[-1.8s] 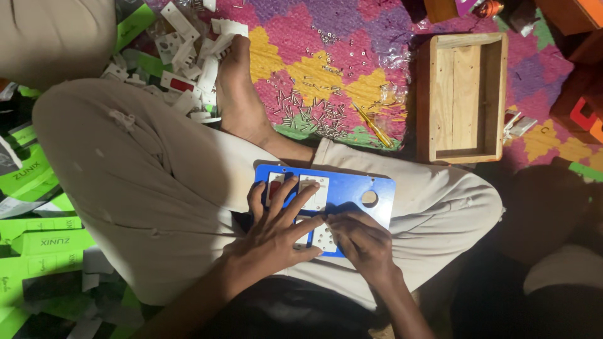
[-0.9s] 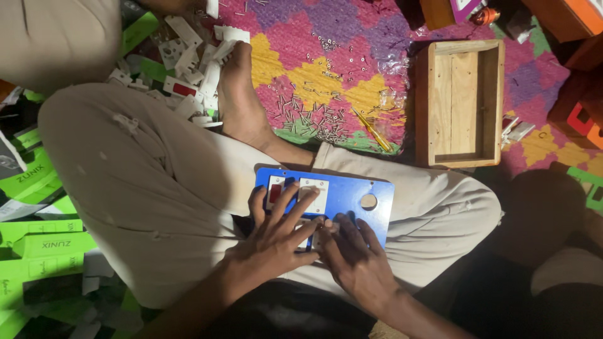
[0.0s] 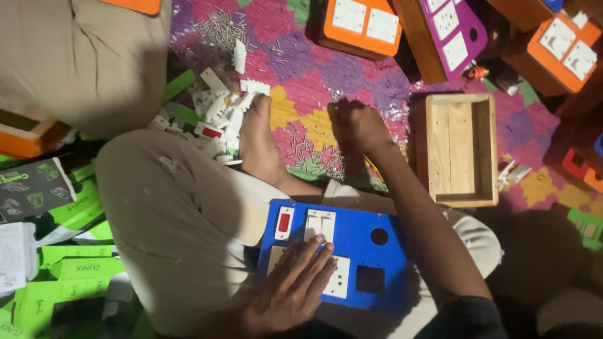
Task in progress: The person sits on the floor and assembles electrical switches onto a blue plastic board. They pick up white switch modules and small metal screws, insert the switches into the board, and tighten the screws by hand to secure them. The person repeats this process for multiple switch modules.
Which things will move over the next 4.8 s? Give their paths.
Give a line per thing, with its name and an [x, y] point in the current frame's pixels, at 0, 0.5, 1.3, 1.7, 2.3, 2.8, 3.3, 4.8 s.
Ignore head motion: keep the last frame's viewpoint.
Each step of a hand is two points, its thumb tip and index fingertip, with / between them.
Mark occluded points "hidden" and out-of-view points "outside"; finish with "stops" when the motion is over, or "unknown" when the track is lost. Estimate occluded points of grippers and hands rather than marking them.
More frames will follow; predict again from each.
blue plastic switch board: [334, 256] [271, 183] [295, 185] [297, 185] [298, 188] stops
left hand: [324, 284]/[331, 259] [253, 221]/[260, 206] [267, 213]/[278, 197] [269, 211]/[285, 196] [272, 211]/[285, 194] stops
right hand: [331, 110]/[337, 109] [333, 117]/[337, 115] [341, 115]/[344, 110] [344, 117]/[346, 114] [355, 153]/[354, 151] [297, 191]/[298, 184] [298, 191]/[299, 185] [297, 199]/[303, 189]

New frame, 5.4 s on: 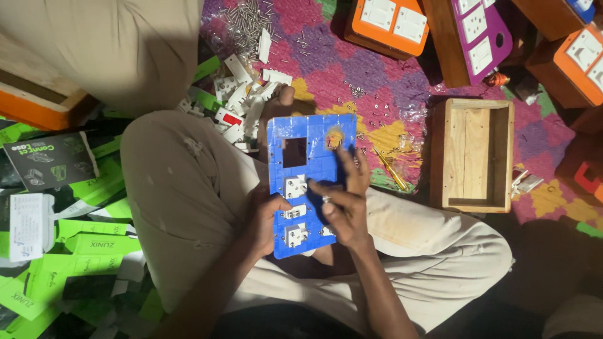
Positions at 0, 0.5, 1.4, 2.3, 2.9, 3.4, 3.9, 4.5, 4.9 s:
blue plastic switch board: [313, 185] [313, 184] [283, 165] [332, 227] stops
left hand: [287, 205]/[302, 185] [288, 206]/[305, 189] [267, 192]/[276, 172] [324, 265]/[331, 252] [327, 267]/[334, 253] [327, 269]/[332, 257] [332, 265]/[334, 255] [329, 264]/[334, 252] [326, 266]/[333, 255]
right hand: [325, 204]/[316, 187] [335, 201]/[323, 203] [348, 157]/[342, 145] [408, 227]/[404, 222] [347, 280]/[345, 259] [354, 280]/[344, 261] [344, 271]/[341, 260] [342, 273]/[346, 267] [351, 267]/[347, 259]

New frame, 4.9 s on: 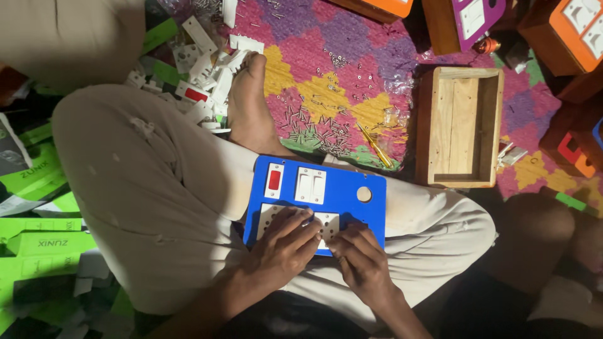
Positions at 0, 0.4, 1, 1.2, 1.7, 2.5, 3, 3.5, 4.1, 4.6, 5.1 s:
blue plastic switch board: [316, 206] [316, 207] [317, 206] [319, 208] [254, 158] [288, 182] [286, 182] [289, 183] [301, 177] [304, 174] [329, 164]
left hand: [308, 248]/[315, 236] [311, 253]/[318, 240] [310, 253]/[315, 241] [313, 256]/[327, 241] [233, 191]/[227, 177] [279, 198]/[272, 178] [278, 195]/[276, 176] [281, 195]/[279, 176] [299, 196]/[296, 179] [302, 200]/[296, 178] [313, 207]/[316, 177]
right hand: [334, 247]/[330, 240] [335, 259]/[332, 242] [328, 260]/[325, 246] [339, 272]/[345, 256] [356, 87]/[356, 79] [337, 152]/[334, 145] [293, 185]/[292, 173] [293, 179]/[297, 169] [308, 166]/[307, 166] [309, 171]/[312, 164] [505, 145]/[473, 149]

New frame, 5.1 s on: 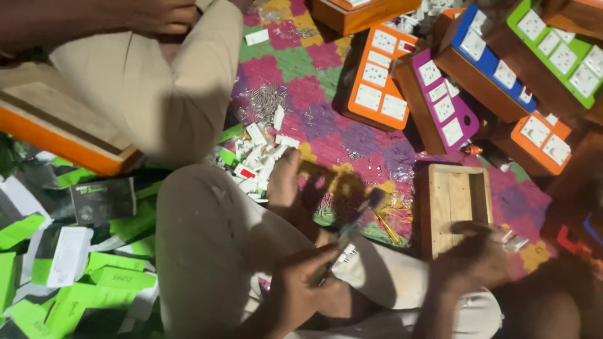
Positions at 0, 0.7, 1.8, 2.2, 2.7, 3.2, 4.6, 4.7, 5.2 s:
blue plastic switch board: [347, 239] [328, 281] [328, 289] [331, 288] [335, 285] [333, 285] [330, 285] [330, 285] [330, 290]
left hand: [331, 276]/[335, 249] [329, 321]/[340, 310] [346, 333]/[351, 297] [345, 337]/[357, 293] [351, 334]/[350, 299] outside/[351, 293] [347, 331]/[355, 299] [348, 331]/[353, 300] [345, 334]/[351, 303]
right hand: [498, 235]/[472, 237] [282, 164]/[271, 150] [349, 328]/[363, 318] [357, 324]/[366, 311] [381, 330]/[363, 317] [367, 320]/[358, 302] [346, 194]/[344, 182] [351, 194]/[352, 184] [384, 322]/[384, 320]

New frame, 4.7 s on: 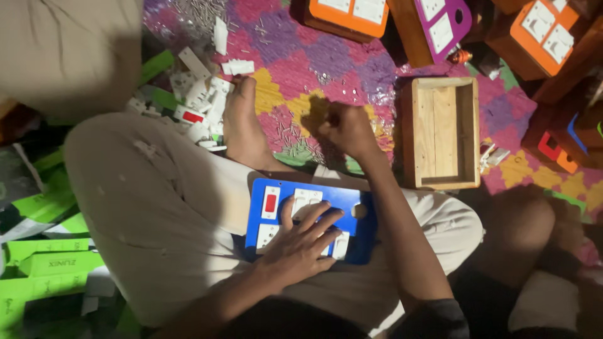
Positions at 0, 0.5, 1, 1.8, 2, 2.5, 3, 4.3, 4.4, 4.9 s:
blue plastic switch board: [310, 222] [310, 227] [312, 226] [312, 225] [312, 225] [311, 222] [314, 221] [295, 190] [299, 191] [301, 193]
white switch module: [340, 245] [338, 249] [338, 250] [338, 247] [336, 247] [336, 244] [338, 244] [280, 167] [284, 170] [289, 168]
small metal screw: hidden [362, 245] [343, 239] [341, 236] hidden hidden hidden hidden hidden hidden
left hand: [332, 262]/[335, 233] [329, 265]/[332, 236] [330, 265]/[333, 234] [331, 258]/[333, 233] [328, 257]/[332, 231] [328, 258]/[331, 230] [320, 265]/[339, 232] [275, 208]/[282, 183] [277, 212]/[285, 188] [280, 213]/[290, 190]
right hand: [323, 123]/[324, 112] [366, 248]/[366, 246] [349, 240]/[350, 242] [340, 237]/[348, 240] [340, 234]/[350, 233] [344, 241]/[380, 207] [345, 232]/[381, 194] [341, 144]/[340, 142] [316, 175]/[313, 167] [304, 176]/[304, 165]

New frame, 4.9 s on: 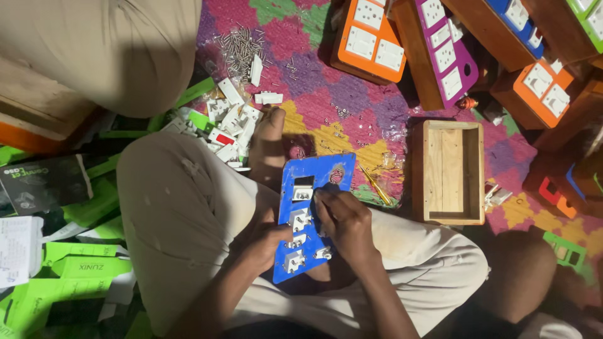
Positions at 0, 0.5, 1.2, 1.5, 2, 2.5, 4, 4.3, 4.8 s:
left hand: [291, 236]/[302, 214] [293, 232]/[294, 208] [290, 236]/[297, 214] [285, 238]/[290, 225] [286, 237]/[294, 221] [290, 238]/[296, 223] [290, 234]/[301, 222] [289, 234]/[303, 218] [286, 231]/[306, 214]
right hand: [319, 202]/[321, 192] [317, 199]/[319, 190] [331, 196]/[330, 194] [332, 199]/[332, 195] [322, 203]/[323, 196] [320, 202]/[323, 196] [318, 200]/[321, 193] [315, 208]/[322, 201] [328, 217]/[319, 221]

